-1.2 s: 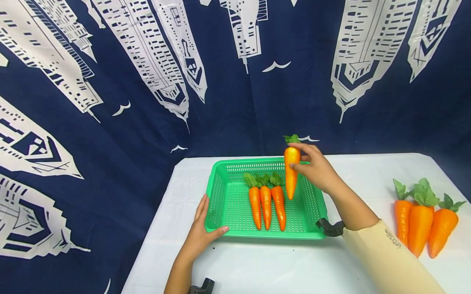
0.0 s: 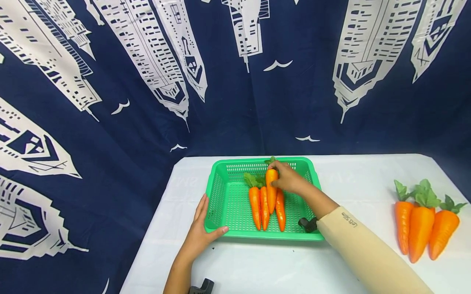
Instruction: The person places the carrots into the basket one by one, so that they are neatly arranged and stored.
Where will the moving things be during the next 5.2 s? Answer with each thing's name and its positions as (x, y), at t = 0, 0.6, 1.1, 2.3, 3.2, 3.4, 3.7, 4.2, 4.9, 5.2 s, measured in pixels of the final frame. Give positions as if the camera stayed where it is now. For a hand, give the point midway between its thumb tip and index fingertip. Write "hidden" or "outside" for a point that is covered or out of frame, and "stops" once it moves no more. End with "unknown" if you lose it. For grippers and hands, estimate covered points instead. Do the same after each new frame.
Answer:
yellow-orange toy carrot: (272, 188) (272, 201) stops
orange toy carrot: (420, 230) (420, 230) (420, 230) (420, 230) (420, 230) (420, 230) (420, 230) (420, 230) (429, 236) (430, 237)
right hand: (274, 176) (274, 189) (272, 191) (299, 164) (370, 180) (385, 187) (408, 196) (432, 210) (429, 218) (433, 220)

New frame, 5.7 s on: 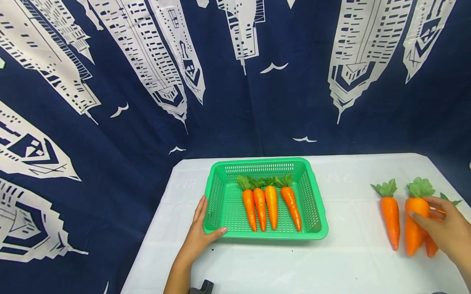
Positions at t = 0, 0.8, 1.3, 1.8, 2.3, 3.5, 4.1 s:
orange toy carrot: (415, 223) (376, 200) (343, 188) (314, 172) (290, 165) (267, 181) (263, 196)
right hand: (426, 206) (381, 181) (346, 170) (319, 157) (295, 153) (270, 171) (266, 186)

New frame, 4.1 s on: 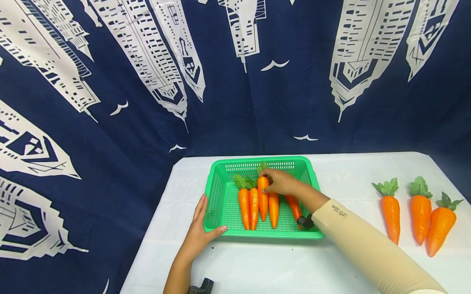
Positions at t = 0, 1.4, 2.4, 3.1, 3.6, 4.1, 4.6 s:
right hand: (266, 185) (269, 167) (340, 160) (388, 180) (392, 193) (390, 200) (391, 199)

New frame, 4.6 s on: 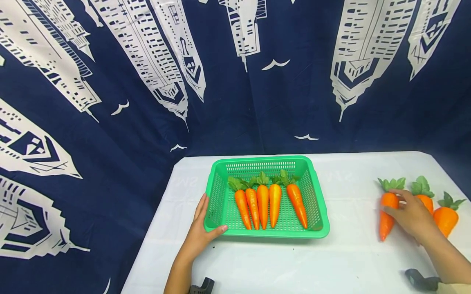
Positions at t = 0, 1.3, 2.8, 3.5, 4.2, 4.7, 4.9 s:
red-orange toy carrot: (388, 213) (355, 189) (278, 170) (268, 182) (270, 200) (272, 204) (271, 205)
right hand: (392, 198) (361, 171) (284, 158) (271, 169) (273, 188) (272, 195) (270, 193)

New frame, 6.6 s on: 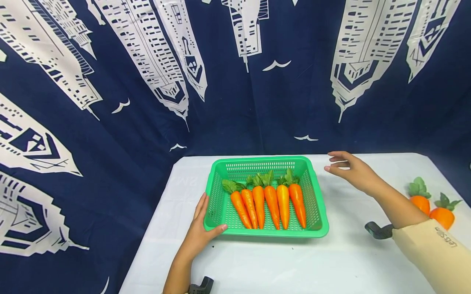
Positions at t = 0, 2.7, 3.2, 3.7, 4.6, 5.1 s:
yellow-orange toy carrot: (442, 218) hidden hidden hidden (371, 181) (337, 172)

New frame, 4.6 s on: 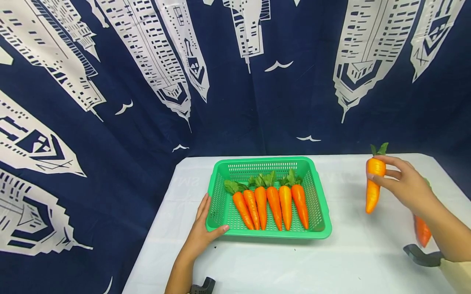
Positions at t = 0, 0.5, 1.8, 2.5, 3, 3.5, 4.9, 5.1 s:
yellow-orange toy carrot: (375, 182) (340, 173) (272, 177) (266, 192) (263, 202) (263, 206) stops
right hand: (378, 165) (341, 155) (273, 163) (267, 183) (265, 192) (264, 195) (300, 163) (312, 164)

